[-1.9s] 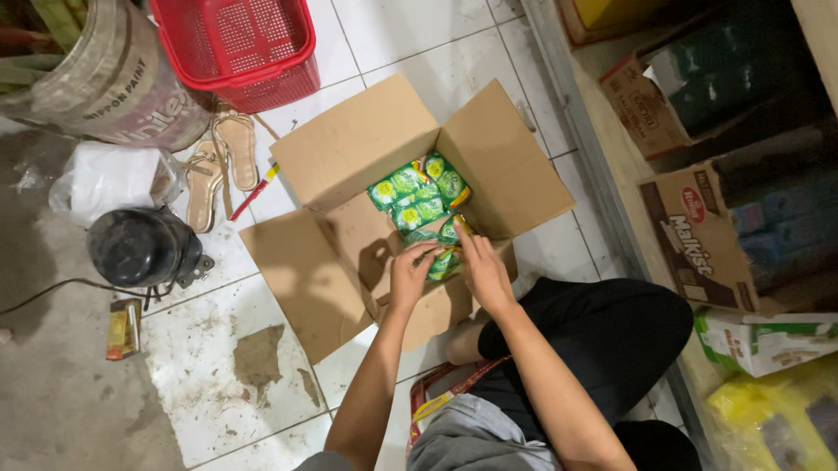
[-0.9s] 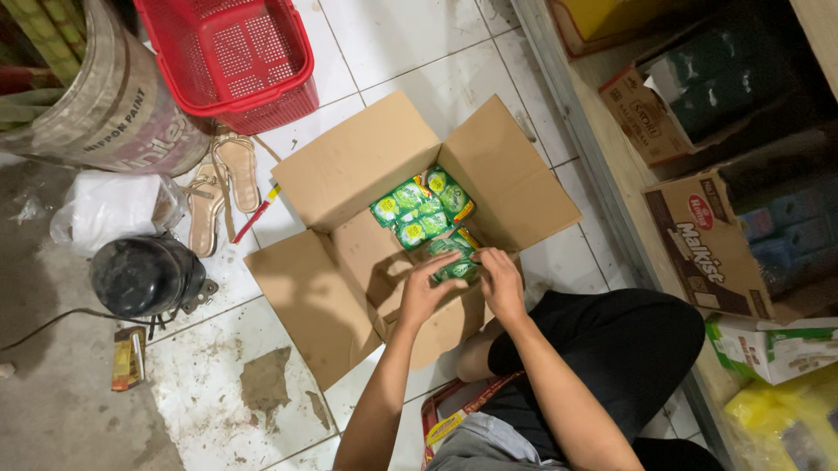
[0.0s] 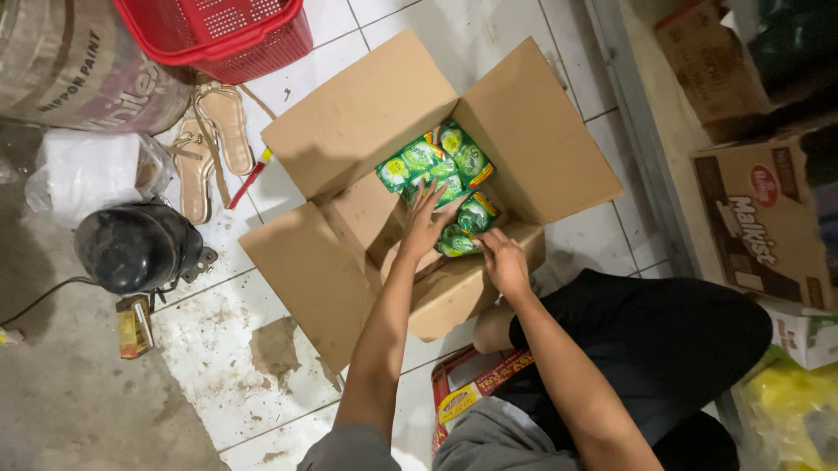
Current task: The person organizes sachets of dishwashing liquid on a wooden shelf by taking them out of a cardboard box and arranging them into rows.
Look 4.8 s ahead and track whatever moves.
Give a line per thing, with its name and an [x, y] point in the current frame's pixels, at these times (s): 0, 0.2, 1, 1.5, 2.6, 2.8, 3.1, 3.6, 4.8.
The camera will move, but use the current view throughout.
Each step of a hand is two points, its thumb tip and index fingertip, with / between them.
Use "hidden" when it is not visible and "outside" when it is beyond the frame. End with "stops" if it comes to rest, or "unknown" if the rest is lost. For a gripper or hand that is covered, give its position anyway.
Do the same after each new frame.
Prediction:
green Sunlight sachet: [409, 162] [400, 168] [386, 201] [383, 200] [398, 181] [405, 173] [406, 168] [405, 168] [433, 211]
left hand: [454, 210]/[446, 179] [441, 197]/[445, 159] [427, 215]/[417, 184] [413, 197]/[396, 178] [448, 204]/[416, 166] [445, 202]/[429, 162] [449, 200]/[433, 161] [455, 190]/[437, 162] [422, 211]/[424, 200]

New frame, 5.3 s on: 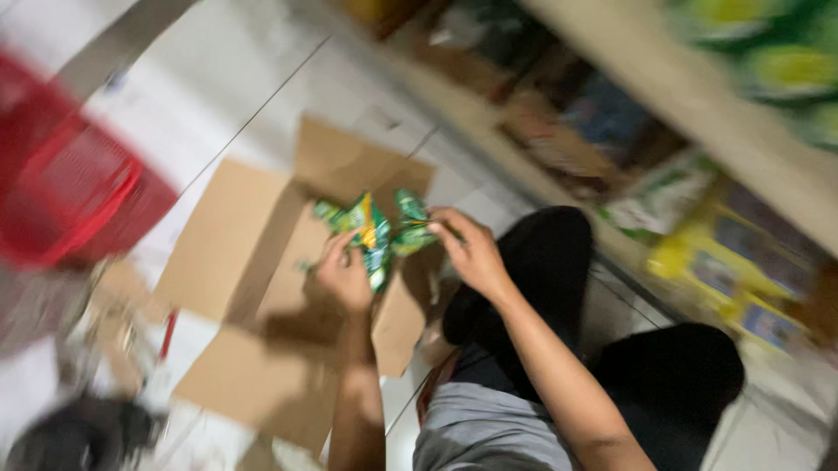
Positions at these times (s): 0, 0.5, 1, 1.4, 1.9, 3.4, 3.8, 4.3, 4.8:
bunch of green dishwashing liquid sachets: [412, 225] [835, 326] outside outside stops
green Sunlight sachet: hidden [700, 292] outside outside outside outside outside outside outside
green Sunlight sachet: [367, 233] [702, 232] outside outside outside stops
left hand: [354, 249]/[356, 228] [665, 271]/[710, 260] outside outside outside outside [835, 309]/[831, 313] outside/[817, 322] [829, 304]/[804, 319]
right hand: [432, 226]/[434, 218] outside outside outside outside outside outside outside outside

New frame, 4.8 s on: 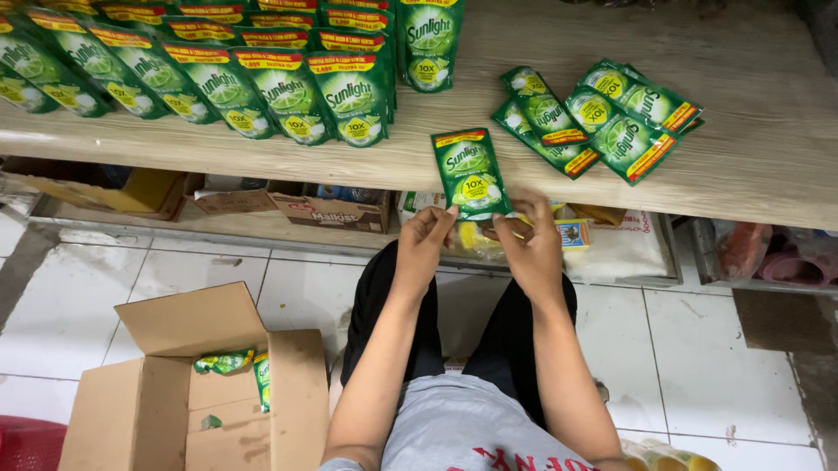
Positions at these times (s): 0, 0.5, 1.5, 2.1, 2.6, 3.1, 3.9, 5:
green Sunlight sachet: [471, 174] [462, 176] [460, 180] [452, 183] [457, 170] [483, 132] [489, 128] [440, 43]
left hand: [452, 211]/[450, 228] [447, 207]/[448, 225] [453, 214]/[454, 232] [451, 215]/[442, 187] [437, 183]/[440, 166] [454, 135]/[455, 124] [456, 135]/[455, 128] [446, 157]/[447, 129]
right hand: [497, 216]/[509, 194] [492, 211]/[502, 186] [488, 212]/[519, 171] [483, 204]/[489, 180] [481, 212]/[493, 183] [504, 145]/[503, 138] [501, 132]/[503, 139] [448, 82]/[465, 70]

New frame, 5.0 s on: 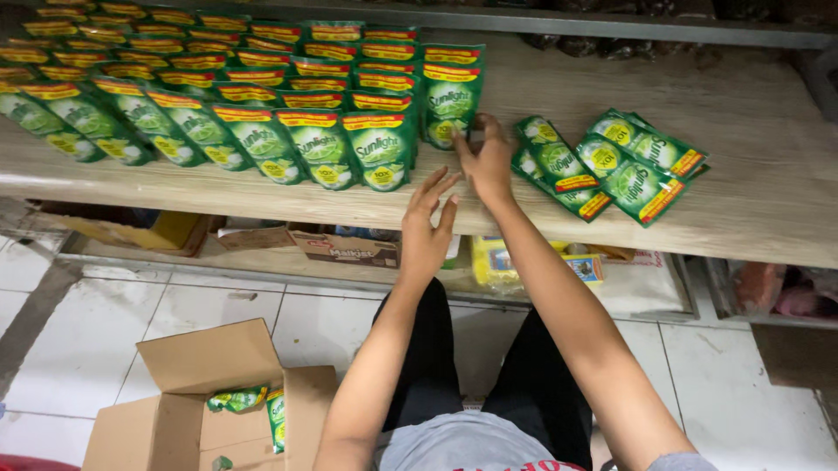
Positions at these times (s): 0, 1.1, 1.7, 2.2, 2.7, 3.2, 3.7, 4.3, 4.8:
green Sunlight sachet: [560, 187] [521, 204] [479, 192] [506, 173] [448, 128] [445, 119] [453, 132] [494, 188] [495, 192]
green Sunlight sachet: [555, 153] [538, 171] [467, 347] stops
left hand: [455, 199]/[455, 174] [474, 230]/[477, 204] [477, 197]/[477, 192] [471, 185]/[461, 161] [453, 197]/[431, 163] [456, 206]/[439, 169] [457, 210]/[433, 174] [493, 229]/[486, 206] [499, 238]/[494, 206]
right hand: [455, 131]/[470, 119] [554, 188]/[552, 175] [532, 199]/[531, 185] [524, 192]/[520, 192] [445, 163]/[473, 147] [441, 155]/[463, 137] [479, 175]/[481, 176] [521, 229]/[523, 209] [528, 225]/[530, 209]

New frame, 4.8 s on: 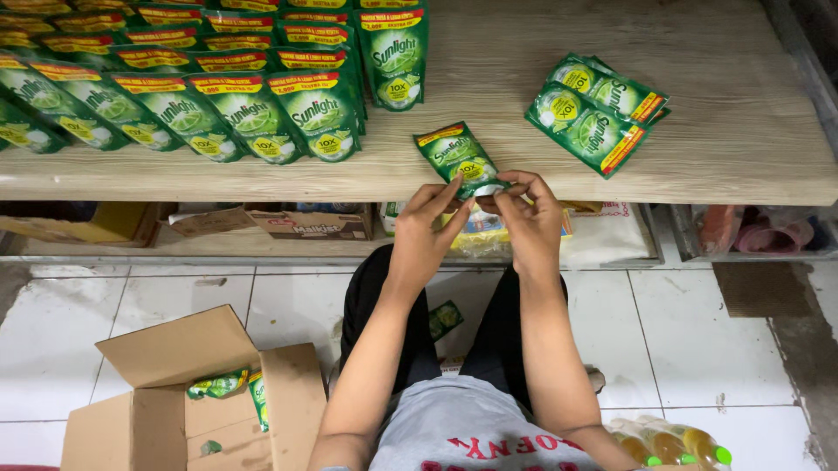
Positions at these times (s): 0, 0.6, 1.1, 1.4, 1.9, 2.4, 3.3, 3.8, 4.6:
green Sunlight sachet: [460, 161] [470, 159] [480, 156] [481, 157] [476, 160] [478, 168] [395, 75] hidden hidden
green Sunlight sachet: [444, 319] [444, 319] [444, 319] [444, 319] [444, 319] [444, 319] [444, 319] [444, 319] [423, 282]
left hand: [469, 208]/[461, 175] [461, 205]/[458, 174] [466, 197]/[456, 167] [460, 197]/[455, 166] [462, 208]/[442, 177] [463, 193]/[453, 164] [398, 207]/[390, 181] [399, 240]/[398, 227] [408, 312]/[401, 283]
right hand: [498, 192]/[500, 176] [492, 196]/[496, 177] [487, 198]/[492, 179] [486, 201]/[491, 183] [497, 201]/[509, 180] [523, 208]/[509, 193] [414, 95]/[414, 94] [432, 180]/[440, 164] [435, 315]/[424, 283]

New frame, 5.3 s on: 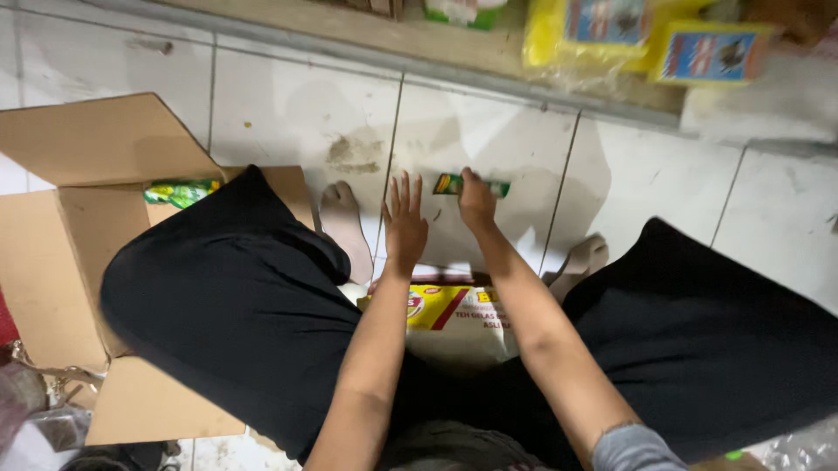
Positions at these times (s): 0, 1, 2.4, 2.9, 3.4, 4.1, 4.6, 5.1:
green Sunlight sachet: [471, 187] outside hidden hidden hidden hidden hidden hidden
left hand: [424, 220]/[416, 174] [610, 440]/[581, 372] [662, 43]/outside [665, 115]/outside [656, 42]/outside [656, 27]/outside outside outside
right hand: [463, 183]/[464, 172] outside/[779, 437] outside outside outside outside outside unknown

